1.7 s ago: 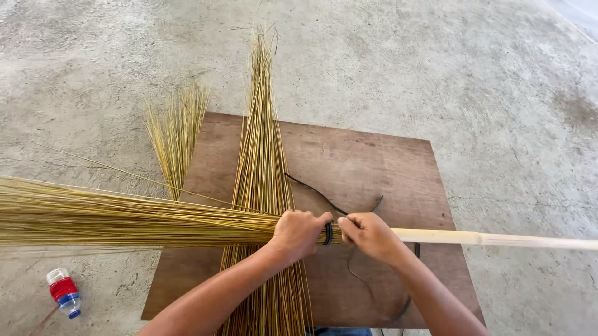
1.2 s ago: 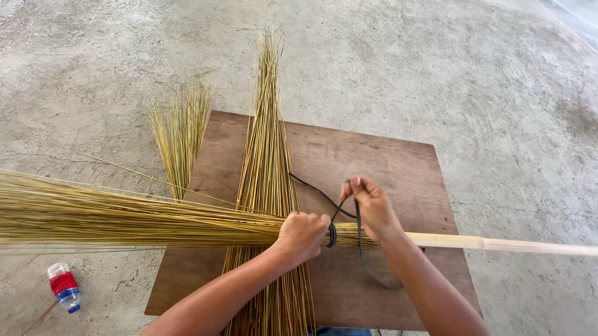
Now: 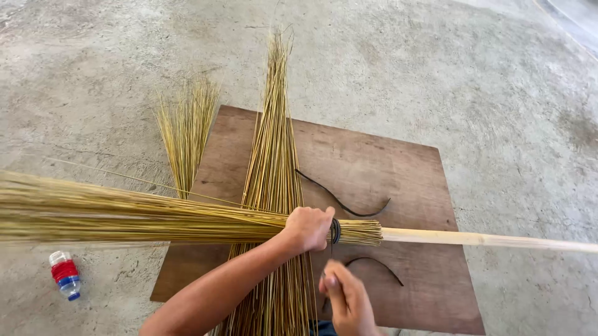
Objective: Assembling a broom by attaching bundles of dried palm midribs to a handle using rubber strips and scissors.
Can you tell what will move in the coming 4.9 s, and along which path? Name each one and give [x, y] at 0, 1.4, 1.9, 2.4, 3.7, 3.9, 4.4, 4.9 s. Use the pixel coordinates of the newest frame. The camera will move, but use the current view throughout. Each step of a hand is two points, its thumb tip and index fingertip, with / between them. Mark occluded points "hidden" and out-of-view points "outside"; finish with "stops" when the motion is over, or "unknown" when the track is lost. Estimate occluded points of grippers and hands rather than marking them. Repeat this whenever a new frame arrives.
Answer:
black rubber strip: [334, 245] [332, 245] [328, 264] [332, 248] [344, 235] [344, 236] [347, 239] [344, 229]
left hand: [318, 234]/[319, 223] [328, 260]/[311, 237] [325, 252]/[318, 236] [324, 255]/[317, 238] [331, 237]/[330, 230] [329, 238]/[328, 228] [330, 234]/[329, 226] [327, 240]/[326, 230]
right hand: [327, 272]/[326, 285] [304, 271]/[319, 279] [338, 303]/[347, 318] [412, 335]/[409, 322] [312, 196]/[313, 223] [313, 194]/[313, 222] [318, 206]/[317, 220] [341, 216]/[338, 219]

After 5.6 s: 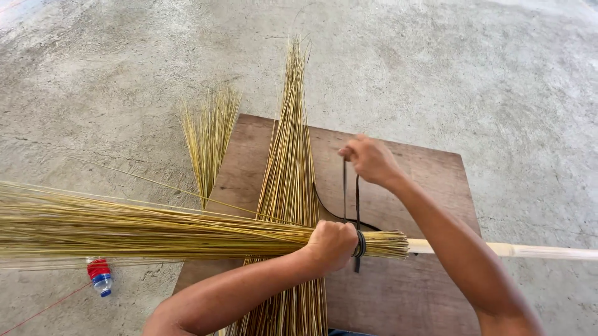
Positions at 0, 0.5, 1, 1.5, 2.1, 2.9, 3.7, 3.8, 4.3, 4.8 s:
black rubber strip: [357, 210] [369, 216] [343, 254] [360, 243] [360, 246] [361, 258] [362, 256] [361, 259] [376, 258] [357, 262]
left hand: [343, 244]/[342, 240] [342, 248]/[340, 238] [345, 253]/[343, 244] [347, 256]/[344, 238] [345, 252]/[342, 234] [343, 253]/[344, 235] [341, 255]/[335, 247] [341, 255]/[335, 247] [341, 256]/[334, 247] [343, 262]/[335, 246]
right hand: [344, 152]/[346, 160] [396, 154]/[393, 182] [314, 256]/[321, 261] [304, 281]/[326, 276] [356, 277]/[388, 292] [387, 306]/[417, 328] [392, 254]/[387, 265] [396, 248]/[388, 258] [426, 287]/[418, 309] [357, 318]/[366, 322]

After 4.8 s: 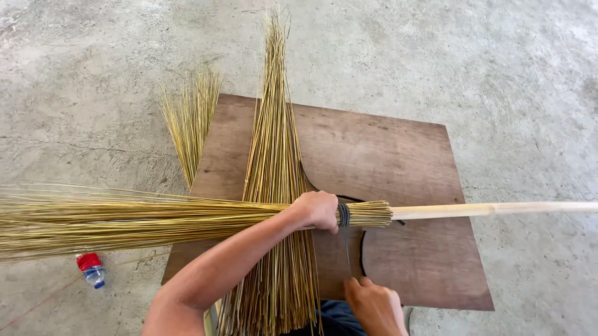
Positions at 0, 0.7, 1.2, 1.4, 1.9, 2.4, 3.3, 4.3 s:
palm midrib broom with wooden handle: [275, 215] [277, 211] [279, 208] [279, 210] [286, 221] stops
black rubber strip: [346, 233] [345, 222] [344, 221] [345, 221] [354, 225] [357, 179] [348, 192] [352, 227]
left hand: [332, 234]/[324, 220] [339, 235]/[325, 219] [338, 232]/[327, 214] [337, 232]/[326, 216] [336, 213]/[330, 206] [335, 216]/[330, 206] [332, 219]/[328, 210] [333, 224]/[332, 211]
right hand: [347, 285]/[356, 288] [332, 247]/[339, 250] [350, 310]/[344, 275] [382, 221]/[384, 210] [319, 192]/[313, 206] [378, 129]/[371, 120] [335, 172]/[334, 185] [403, 258]/[390, 267]

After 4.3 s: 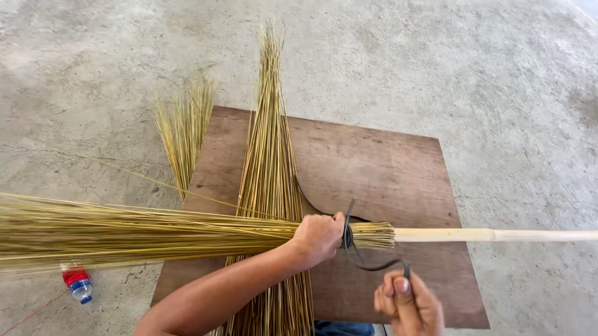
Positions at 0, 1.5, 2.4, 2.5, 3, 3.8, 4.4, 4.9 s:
black rubber strip: [350, 245] [348, 248] [360, 243] [360, 242] [359, 245] [352, 227] [345, 235] [345, 247]
left hand: [330, 239]/[329, 225] [346, 258]/[327, 238] [346, 245]/[335, 229] [348, 247]/[336, 229] [337, 244]/[334, 231] [335, 244]/[330, 234] [328, 246]/[328, 224] [332, 257]/[326, 234]
right hand: [403, 279]/[389, 288] [462, 319]/[451, 305] [331, 225]/[326, 233] [336, 228]/[334, 232] [337, 231]/[338, 236] [332, 203]/[334, 199] [364, 227]/[374, 224] [386, 302]/[383, 286]

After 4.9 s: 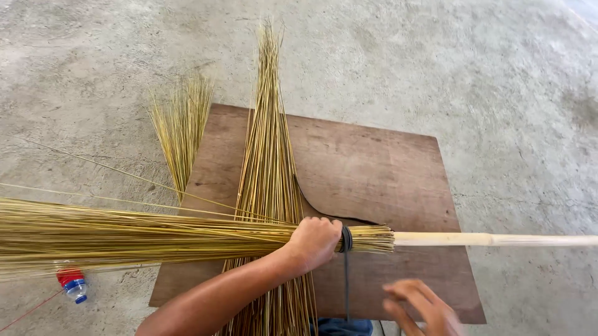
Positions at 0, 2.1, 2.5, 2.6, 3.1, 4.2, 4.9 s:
palm midrib broom with wooden handle: [278, 239] [276, 248] [275, 241] [273, 238] [276, 243] [289, 277] [288, 271]
black rubber strip: [347, 248] hidden [342, 249] [340, 246] [343, 246] [360, 268] [355, 246]
left hand: [334, 258]/[328, 235] [333, 256]/[322, 239] [335, 259]/[321, 242] [334, 259]/[319, 241] [343, 266]/[318, 242] [337, 268]/[332, 254] [338, 265]/[333, 249]

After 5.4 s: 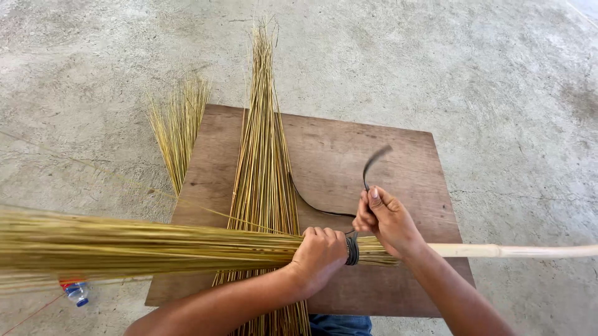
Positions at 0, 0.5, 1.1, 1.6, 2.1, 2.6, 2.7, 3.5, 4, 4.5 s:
palm midrib broom with wooden handle: [281, 251] [276, 242] [275, 231] [270, 232] [270, 232] [271, 233] [273, 236] [271, 236] [272, 240] [273, 243]
black rubber strip: [353, 242] [348, 242] [345, 245] [341, 246] [341, 246] [341, 245] [342, 245] [339, 245] [341, 249] [342, 250]
black rubber strip: hidden hidden hidden hidden hidden [375, 296] [375, 296] [436, 289] [503, 325] [373, 194]
left hand: [325, 251]/[323, 242] [325, 243]/[323, 237] [335, 270]/[317, 242] [339, 268]/[308, 244] [339, 266]/[307, 244] [339, 266]/[315, 244] [340, 265]/[317, 243] [339, 265]/[316, 245] [340, 269]/[320, 246] [340, 269]/[323, 242]
right hand: [370, 192]/[360, 207] [437, 189]/[421, 206] [346, 306]/[344, 306] [325, 331]/[330, 324] outside [317, 308]/[318, 305] [316, 310]/[316, 297] [434, 282]/[453, 286] [556, 285]/[531, 299] [416, 210]/[426, 203]

